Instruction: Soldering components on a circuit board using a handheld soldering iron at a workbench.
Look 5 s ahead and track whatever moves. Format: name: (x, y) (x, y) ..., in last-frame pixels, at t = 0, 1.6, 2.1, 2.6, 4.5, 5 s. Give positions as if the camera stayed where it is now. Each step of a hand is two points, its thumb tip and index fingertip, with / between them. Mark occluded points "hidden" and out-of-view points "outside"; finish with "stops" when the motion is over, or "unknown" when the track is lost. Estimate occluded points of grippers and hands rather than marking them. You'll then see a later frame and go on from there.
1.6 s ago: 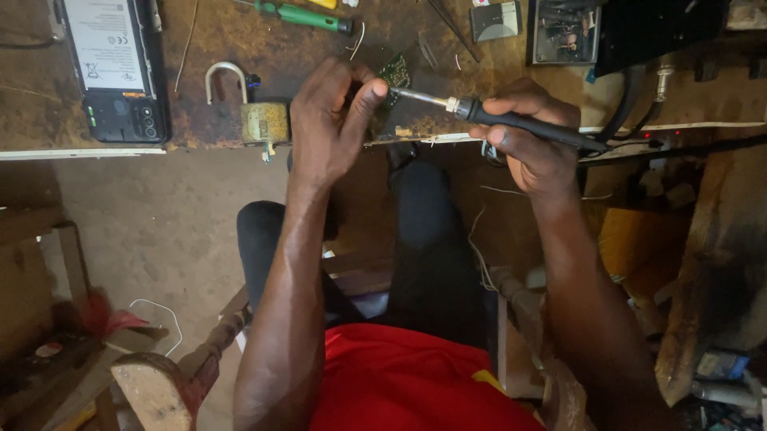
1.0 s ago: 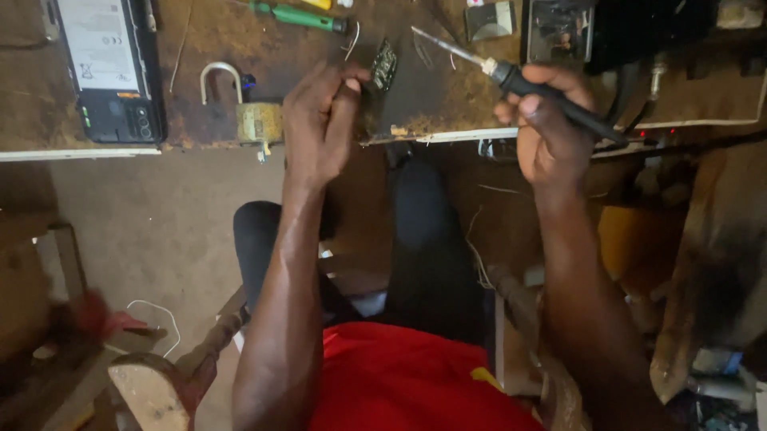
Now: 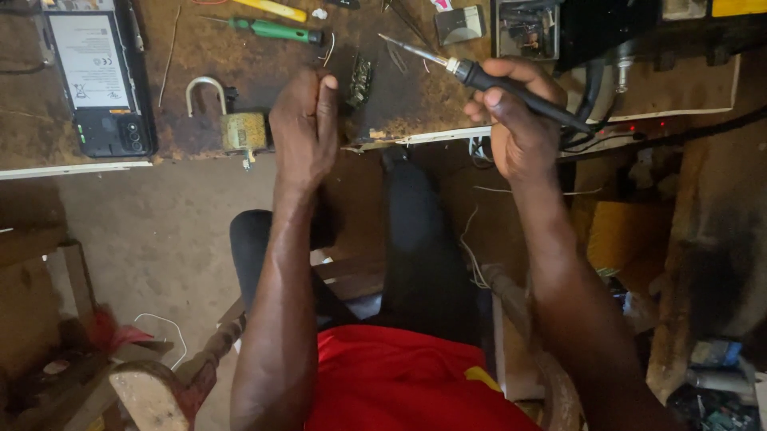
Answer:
black-handled soldering iron: (484, 81) (490, 76) (490, 74) (499, 73) (506, 91) (507, 93)
small green circuit board: (358, 81) (339, 75) stops
left hand: (327, 86)/(324, 106) (457, 393)/(621, 337) unknown
right hand: (488, 91)/(489, 67) (497, 85)/(495, 61) (496, 85)/(496, 61) (506, 84)/(507, 58) (515, 101)/(516, 81) (515, 104)/(516, 82)

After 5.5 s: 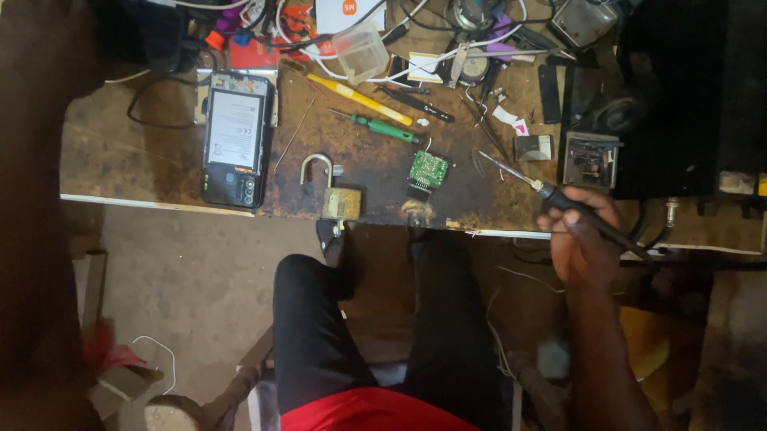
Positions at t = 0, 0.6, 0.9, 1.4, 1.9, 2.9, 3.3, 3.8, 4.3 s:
black-handled soldering iron: (561, 201) (562, 194) (561, 194) (559, 193) (559, 190) (556, 178) stops
right hand: (570, 214)/(572, 193) (571, 207)/(574, 189) (570, 207)/(573, 189) (568, 205)/(571, 187) (569, 203)/(572, 185) (564, 188)/(564, 166) (560, 182)/(558, 157) (553, 176)/(552, 153) (555, 183)/(552, 163)

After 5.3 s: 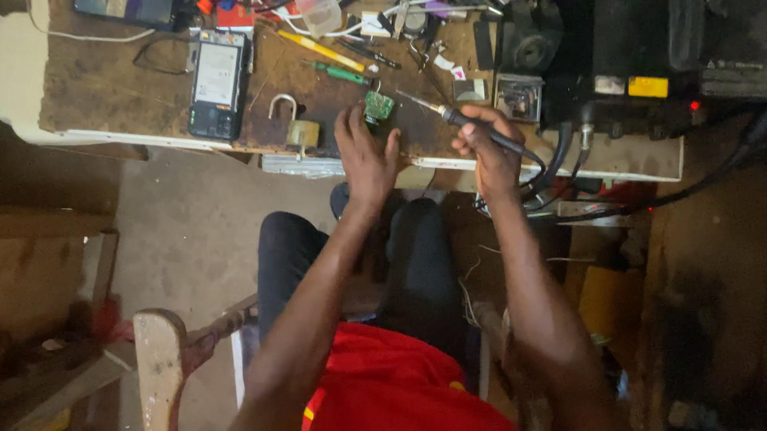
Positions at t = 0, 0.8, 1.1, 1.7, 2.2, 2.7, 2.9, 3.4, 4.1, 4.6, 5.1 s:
black-handled soldering iron: (465, 122) (446, 126) (444, 126) (442, 127) stops
left hand: (396, 130)/(364, 107) (375, 127)/(373, 133) (371, 132)/(368, 128) (392, 122)/(364, 100) stops
right hand: (465, 124)/(468, 109) (448, 131)/(449, 114) (445, 131)/(446, 114) (439, 132)/(442, 116) (437, 136)/(439, 120) stops

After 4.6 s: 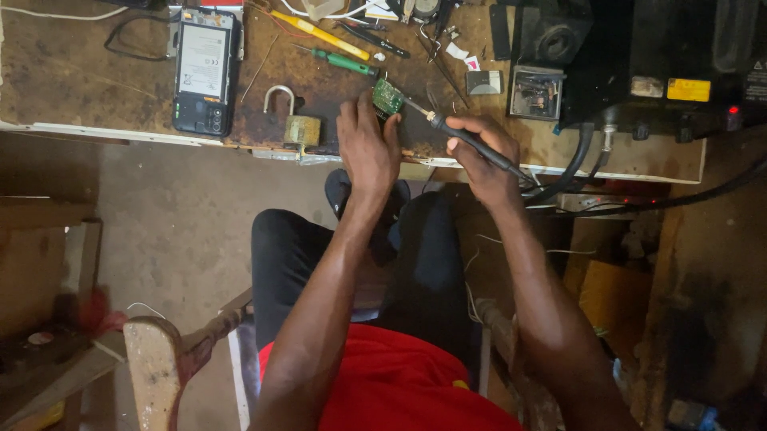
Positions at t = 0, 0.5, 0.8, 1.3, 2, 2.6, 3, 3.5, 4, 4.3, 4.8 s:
black-handled soldering iron: (454, 132) (455, 131) (461, 129) (460, 128) (484, 135) (472, 133) stops
small green circuit board: (387, 98) (388, 97) (387, 98) (389, 98) (405, 104) stops
left hand: (399, 114)/(370, 88) (399, 115)/(370, 87) (400, 115)/(371, 88) (400, 116)/(371, 88) (386, 117)/(401, 85) (388, 110)/(394, 86) stops
right hand: (450, 136)/(452, 119) (451, 136)/(453, 119) (457, 133)/(459, 117) (458, 134)/(461, 117) (476, 130)/(482, 122) (460, 136)/(468, 124) (458, 137)/(466, 123) (456, 137)/(465, 125) (455, 139)/(463, 127) (456, 138)/(465, 125) (458, 135)/(466, 121)

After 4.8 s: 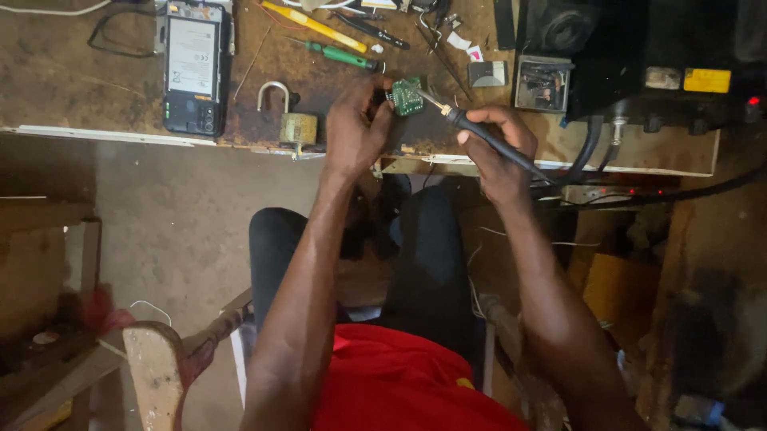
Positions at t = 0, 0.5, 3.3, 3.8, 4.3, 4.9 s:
black-handled soldering iron: (473, 127) (477, 123) hidden hidden (467, 98) (437, 83)
small green circuit board: (406, 97) (408, 91) hidden (409, 78) stops
left hand: (388, 105)/(391, 86) (388, 102)/(391, 76) (129, 299)/(146, 305) (121, 301)/(130, 297) (141, 283)/(155, 293) (166, 262)/(157, 266)

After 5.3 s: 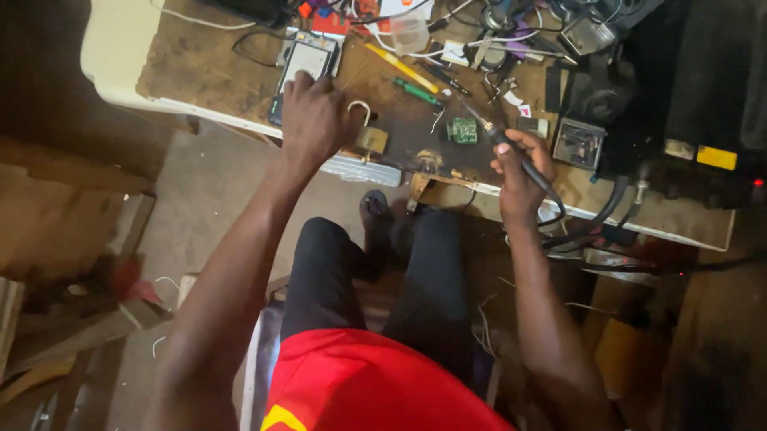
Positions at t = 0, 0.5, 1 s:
left hand: (354, 110)/(345, 106) (355, 94)/(350, 80) (358, 79)/(350, 63)
right hand: (504, 147)/(510, 136) (523, 139)/(524, 132) (521, 140)/(522, 132)

